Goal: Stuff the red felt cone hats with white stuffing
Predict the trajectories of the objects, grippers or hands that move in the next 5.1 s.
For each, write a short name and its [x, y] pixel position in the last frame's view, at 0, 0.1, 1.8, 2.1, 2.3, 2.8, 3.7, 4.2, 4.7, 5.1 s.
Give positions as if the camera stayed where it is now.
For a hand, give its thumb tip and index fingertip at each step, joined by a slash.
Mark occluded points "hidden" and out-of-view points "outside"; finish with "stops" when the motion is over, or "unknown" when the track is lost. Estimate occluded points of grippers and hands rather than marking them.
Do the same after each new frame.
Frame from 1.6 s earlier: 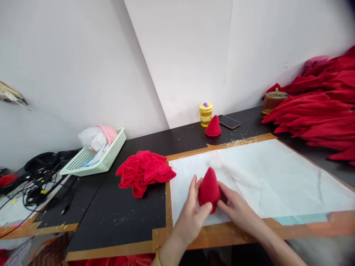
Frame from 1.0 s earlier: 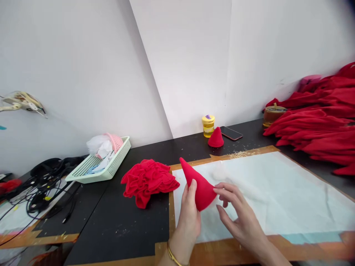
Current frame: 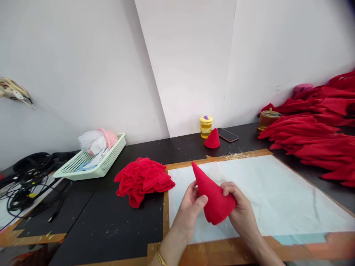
red felt cone hat: [213, 197] [201, 192] hidden hidden hidden hidden hidden hidden hidden hidden
red felt cone hat: hidden hidden hidden hidden hidden [173, 183] [199, 183] [203, 195] [194, 194] [204, 199]
small tuft of white stuffing: [217, 173] [217, 173] [217, 173] [217, 173] [217, 173] [217, 173] [217, 173] [217, 173] [217, 173] [214, 181]
left hand: [210, 197]/[207, 186] [203, 189]/[199, 184] unknown
right hand: [219, 198]/[223, 199] [216, 198]/[215, 193] [250, 181]/[245, 176] [226, 188]/[220, 183] [206, 195]/[200, 191] [207, 184]/[203, 183] [201, 175]/[196, 171] [198, 201]/[196, 192] [232, 182]/[225, 172] [219, 179]/[217, 184]

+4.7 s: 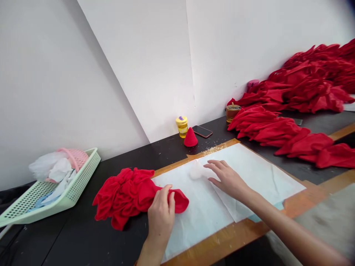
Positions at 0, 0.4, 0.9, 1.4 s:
red felt cone hat: [176, 200] [188, 203] [182, 199] [184, 204]
small tuft of white stuffing: [197, 171] [195, 181] [204, 167] [207, 171]
left hand: [170, 194]/[172, 188] [189, 188]/[189, 183] [177, 180]/[177, 185] [180, 183]/[181, 184]
right hand: [210, 178]/[204, 169] [199, 179]/[198, 184] [209, 164]/[213, 175] [210, 168]/[204, 166]

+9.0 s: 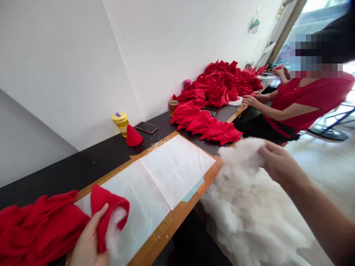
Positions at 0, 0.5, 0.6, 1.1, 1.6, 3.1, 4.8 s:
red felt cone hat: hidden [126, 200] [137, 192] [119, 191] [116, 189] [125, 203] hidden
small tuft of white stuffing: hidden [131, 232] [147, 216] [131, 199] hidden hidden hidden
large wad of white stuffing: [242, 157] [150, 174] [152, 170] [166, 150] [137, 187] hidden hidden
right hand: [254, 143]/[243, 145] [147, 160]/[153, 163] [146, 158]/[152, 160] [166, 144]/[169, 139] [136, 190]/[133, 187] [139, 191]/[129, 199] [135, 237]/[106, 243]

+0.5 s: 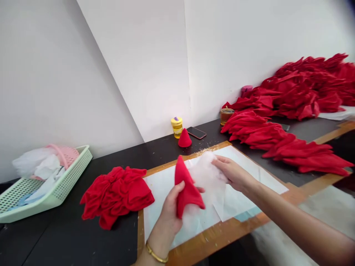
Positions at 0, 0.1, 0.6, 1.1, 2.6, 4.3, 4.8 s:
red felt cone hat: [186, 188] [194, 186] [176, 180] [176, 177] [186, 191] hidden [160, 189]
small tuft of white stuffing: [190, 216] [202, 211] [185, 190] hidden hidden hidden hidden
large wad of white stuffing: [207, 174] [208, 171] [224, 156] [193, 181] hidden hidden [177, 203]
left hand: [186, 182]/[191, 180] [191, 180]/[194, 181] [175, 174]/[179, 175] [181, 177]/[183, 174] [188, 184]/[185, 180] unknown
right hand: [207, 161]/[210, 165] [205, 159]/[208, 163] [227, 150]/[228, 146] [193, 184]/[189, 181] [201, 185]/[191, 188] [193, 222]/[175, 214] [182, 207]/[175, 209]

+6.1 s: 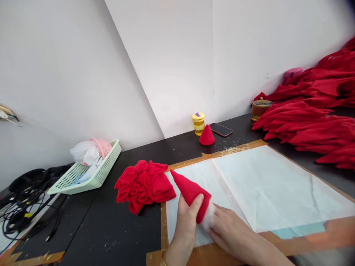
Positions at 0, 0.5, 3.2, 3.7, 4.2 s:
red felt cone hat: [192, 193] [197, 195] [200, 193] [209, 203] [204, 205]
large wad of white stuffing: [209, 215] [216, 218] [222, 227] [230, 232] hidden
left hand: [203, 193]/[197, 185] [197, 189]/[195, 184] [205, 190]/[197, 183] [213, 204]/[197, 182] [213, 203]/[193, 183]
right hand: [214, 224]/[205, 226] [213, 217]/[202, 211] [225, 222]/[214, 211] [222, 213]/[220, 226] [211, 220]/[198, 223]

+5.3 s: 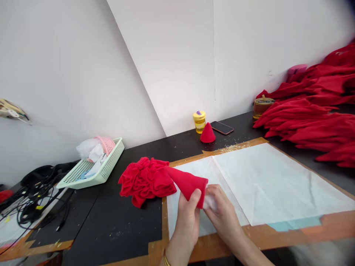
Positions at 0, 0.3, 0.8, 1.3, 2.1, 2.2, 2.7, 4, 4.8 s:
red felt cone hat: [189, 185] [188, 186] [167, 176] [183, 183] [185, 190] [186, 191] [189, 187] [175, 199] [181, 197]
large wad of white stuffing: [209, 202] [210, 205] [229, 191] [246, 178] stops
left hand: [198, 187]/[196, 179] [203, 195]/[198, 188] [180, 181]/[177, 178] [199, 195]/[196, 179] [199, 194]/[187, 176] [199, 195]/[188, 177] [189, 195]/[181, 177] [177, 200]/[177, 185] [187, 196]/[182, 188]
right hand: [205, 201]/[200, 195] [210, 205]/[202, 196] [236, 186]/[232, 178] [204, 192]/[203, 196] [200, 192]/[191, 193] [199, 192]/[191, 196] [200, 190]/[202, 196] [190, 206]/[192, 207] [198, 194]/[197, 201]

